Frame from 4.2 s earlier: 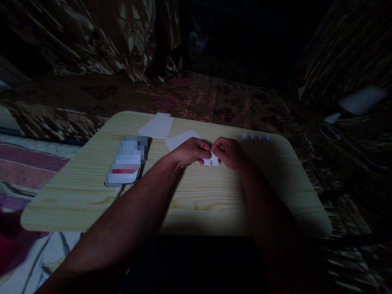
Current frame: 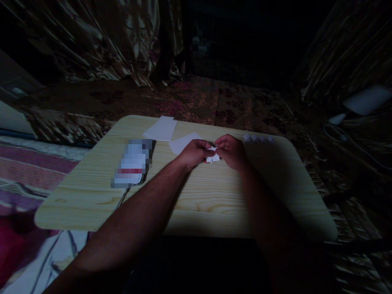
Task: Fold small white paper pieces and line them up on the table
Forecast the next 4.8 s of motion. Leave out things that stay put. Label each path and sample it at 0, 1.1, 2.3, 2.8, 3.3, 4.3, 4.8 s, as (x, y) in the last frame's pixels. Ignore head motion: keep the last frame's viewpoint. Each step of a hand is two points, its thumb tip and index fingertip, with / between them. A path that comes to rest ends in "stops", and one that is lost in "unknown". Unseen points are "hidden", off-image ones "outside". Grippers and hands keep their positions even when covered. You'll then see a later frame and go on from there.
small folded white paper: (214, 156) (212, 154) (210, 147) (209, 144) stops
left hand: (218, 154)/(212, 153) (214, 149)/(210, 148) (216, 150)/(213, 149) (217, 146)/(212, 146) (217, 149)/(214, 148) (215, 146)/(213, 147) (213, 146)/(212, 146)

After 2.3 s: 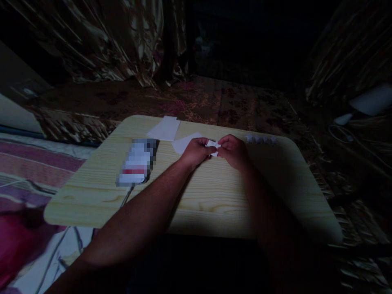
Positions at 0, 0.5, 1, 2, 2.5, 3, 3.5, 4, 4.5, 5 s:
small folded white paper: (213, 147) (212, 144) (213, 143) (212, 141) (211, 141) (211, 142) (212, 138) stops
left hand: (218, 150)/(215, 149) (220, 147)/(215, 146) (219, 149)/(216, 148) (218, 146)/(216, 147) (216, 146)/(215, 146) (215, 145)/(215, 147) (217, 141)/(215, 141) (218, 142)/(216, 144) (217, 143)/(216, 145) (218, 146)/(216, 144)

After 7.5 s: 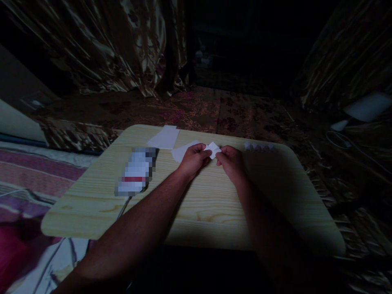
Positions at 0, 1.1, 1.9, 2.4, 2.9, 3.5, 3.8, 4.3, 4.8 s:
left hand: (214, 152)/(209, 154) (215, 154)/(210, 155) (213, 152)/(208, 154) (209, 148)/(206, 149) (210, 148)/(208, 148) (217, 155)/(217, 152) (212, 151)/(210, 139) (212, 152)/(211, 150) (212, 152)/(211, 150)
right hand: (218, 154)/(218, 157) (217, 154)/(217, 156) (217, 153)/(217, 156) (219, 150)/(219, 152) (216, 149)/(214, 147) (215, 149)/(216, 146) (216, 150)/(215, 147) stops

